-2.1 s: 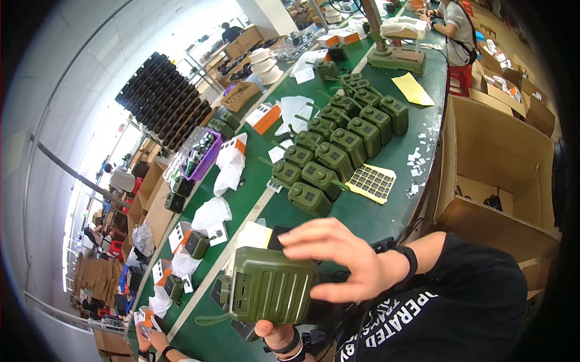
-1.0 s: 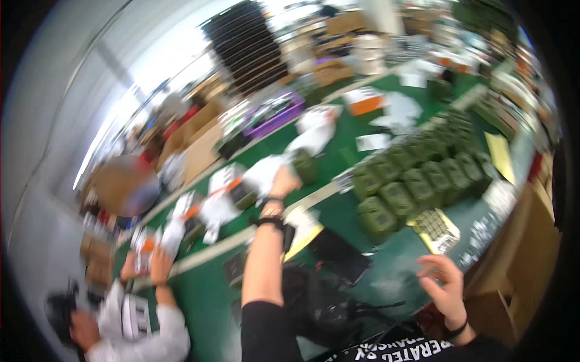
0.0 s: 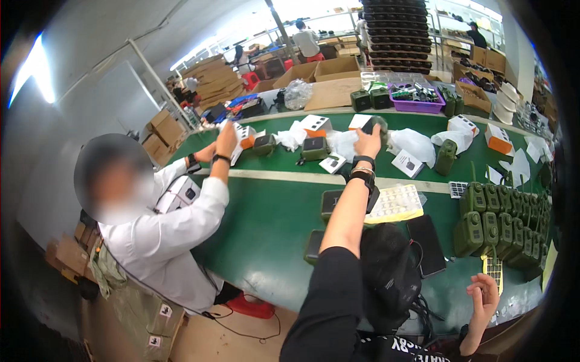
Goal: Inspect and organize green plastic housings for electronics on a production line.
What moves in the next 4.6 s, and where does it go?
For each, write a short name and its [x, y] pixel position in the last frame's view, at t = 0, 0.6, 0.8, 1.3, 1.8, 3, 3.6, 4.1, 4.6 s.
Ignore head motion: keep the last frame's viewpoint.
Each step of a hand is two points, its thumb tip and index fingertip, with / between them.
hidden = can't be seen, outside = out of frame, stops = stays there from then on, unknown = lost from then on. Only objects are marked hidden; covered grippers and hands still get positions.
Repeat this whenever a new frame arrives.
green speaker housing: [374, 129] [468, 280] [451, 293] [424, 290] [428, 237] [438, 151] [447, 154] [454, 156] [460, 158]
green speaker housing: [314, 148] [314, 148] [314, 148] [314, 148] [314, 148] [314, 148] [314, 148] [383, 157] [325, 327]
left hand: [380, 127]/[360, 129] [439, 337]/[426, 254] [412, 342]/[427, 271] [424, 315]/[431, 268] [428, 271]/[410, 220] [305, 279]/[292, 255] [300, 272]/[279, 256] [297, 267]/[274, 252] [409, 324]/[443, 231]
right hand: [475, 287]/[480, 275] [437, 337]/[464, 278] [454, 344]/[465, 285] [449, 307]/[445, 271] [441, 285]/[469, 244] [436, 157]/[447, 153] [365, 162]/[379, 157] [377, 123]/[389, 121] [488, 222]/[500, 221]

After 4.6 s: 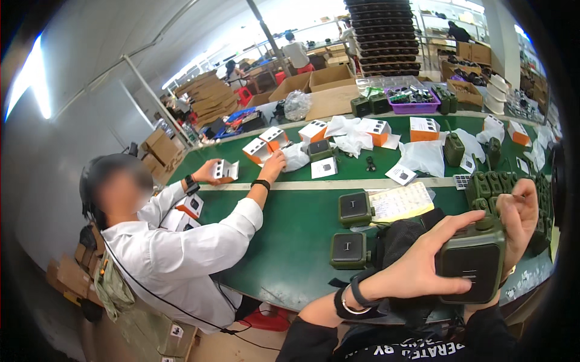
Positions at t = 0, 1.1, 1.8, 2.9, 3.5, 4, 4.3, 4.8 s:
green speaker housing: [471, 262] [418, 173] [413, 198] [465, 205] stops
green speaker housing: [320, 150] [320, 150] [320, 150] [320, 150] [361, 150] [374, 167] [410, 248] [407, 229]
left hand: [462, 292]/[475, 208] [430, 172]/[392, 151] [406, 196]/[406, 174] [361, 214]/[351, 181] [295, 217]/[293, 183] [328, 158]/[320, 147] [437, 224]/[434, 193] [441, 214]/[434, 203]
right hand: [507, 194]/[515, 192] [451, 188]/[455, 155] [454, 191]/[445, 159] [460, 222]/[476, 201] [379, 160]/[386, 157] [406, 127]/[403, 138] [483, 195]/[479, 207] [493, 213]/[479, 210]

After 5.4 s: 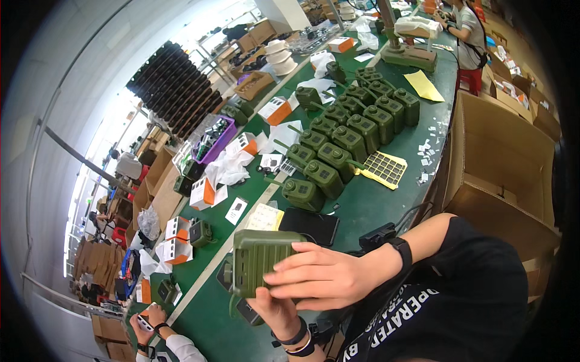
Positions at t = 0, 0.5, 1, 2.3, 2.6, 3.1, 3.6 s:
green speaker housing: [267, 262] [297, 268] [409, 124] stops
green speaker housing: [200, 233] [200, 233] [200, 233] [316, 241] [316, 271] [306, 249] [297, 242]
left hand: [250, 292]/[254, 257] [294, 293]/[267, 250] [182, 250]/[171, 241] [344, 251]/[290, 220] [338, 286]/[313, 257] [277, 247]/[273, 235] [292, 277]/[275, 243]
right hand: [299, 304]/[276, 289] [308, 277]/[282, 242] [412, 137]/[424, 121] [346, 263]/[335, 201] [351, 278]/[323, 231] [312, 220]/[300, 226] [314, 283]/[298, 252]

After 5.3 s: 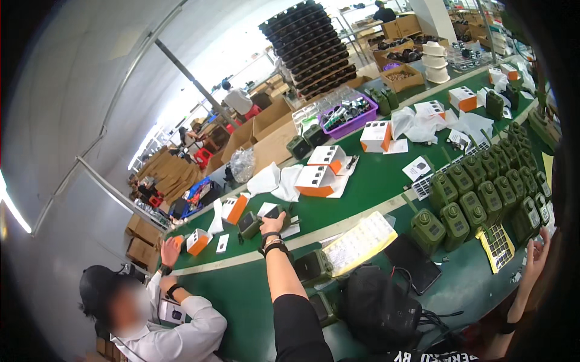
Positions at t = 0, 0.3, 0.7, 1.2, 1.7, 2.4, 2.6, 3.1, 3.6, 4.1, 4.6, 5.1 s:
green speaker housing: [276, 218] [301, 205] [401, 303] [410, 325] [406, 299] [408, 313] [397, 319] [509, 251] [520, 231] stops
green speaker housing: [249, 224] [249, 224] [249, 224] [249, 224] [249, 224] [249, 224] [249, 224] [249, 224] [249, 224] [284, 246] [333, 273] [392, 300]
left hand: [286, 212]/[261, 220] [284, 207]/[303, 206] [391, 329]/[404, 294] [405, 361]/[393, 302] [398, 328]/[381, 278] [383, 344]/[398, 293] [385, 358]/[381, 290] [359, 312]/[353, 273] [262, 206]/[244, 202] [298, 210]/[287, 189] [357, 245]/[338, 206] [403, 358]/[418, 315]
right hand: [533, 243]/[542, 228] [508, 253]/[515, 229] [389, 339]/[431, 296] [431, 341]/[431, 299] [458, 313]/[433, 282] outside/[417, 352] [446, 345]/[465, 318] [500, 271]/[520, 249] [523, 248]/[543, 231] [526, 246]/[539, 231] [454, 292]/[464, 258] outside/[448, 335]

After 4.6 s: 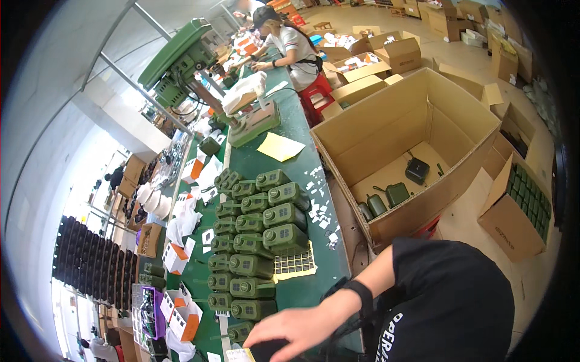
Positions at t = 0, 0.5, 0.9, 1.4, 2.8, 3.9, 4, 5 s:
green speaker housing: outside outside [293, 342] outside [288, 257] [283, 260] stops
right hand: [273, 358]/[248, 344] outside outside [276, 361]/[264, 356] [301, 271]/[293, 242] [301, 260]/[297, 221] [301, 259]/[298, 220] [298, 330]/[276, 292]

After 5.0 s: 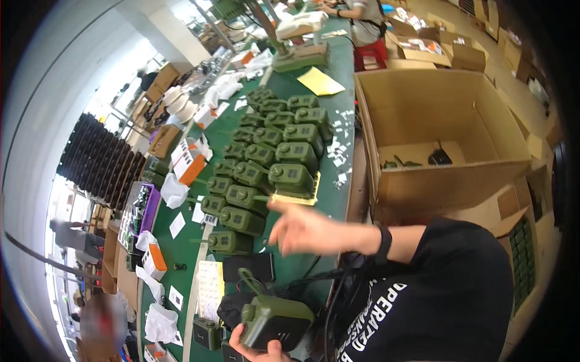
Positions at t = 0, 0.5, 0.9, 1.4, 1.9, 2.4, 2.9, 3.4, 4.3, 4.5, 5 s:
green speaker housing: [276, 323] [239, 352] [216, 329] [217, 295] [221, 316] [213, 305] [208, 298] [217, 277] [165, 278] [175, 271] [175, 252]
left hand: [270, 338]/[239, 324] [269, 328]/[233, 321] [223, 326]/[207, 316] [229, 322]/[208, 309] [229, 353]/[226, 312] [215, 320]/[220, 289] [195, 326]/[191, 299] [215, 343]/[215, 292] [165, 281]/[159, 286] [172, 270]/[171, 276] [199, 319]/[178, 307]
right hand: [279, 248]/[271, 205] [288, 204]/[278, 183] [262, 296]/[238, 283] [259, 299]/[231, 280] [294, 332]/[266, 333] [256, 320]/[215, 273] [259, 309]/[217, 287] [258, 286]/[227, 275] [294, 272]/[267, 240] [309, 271]/[286, 250] [312, 246]/[292, 227]

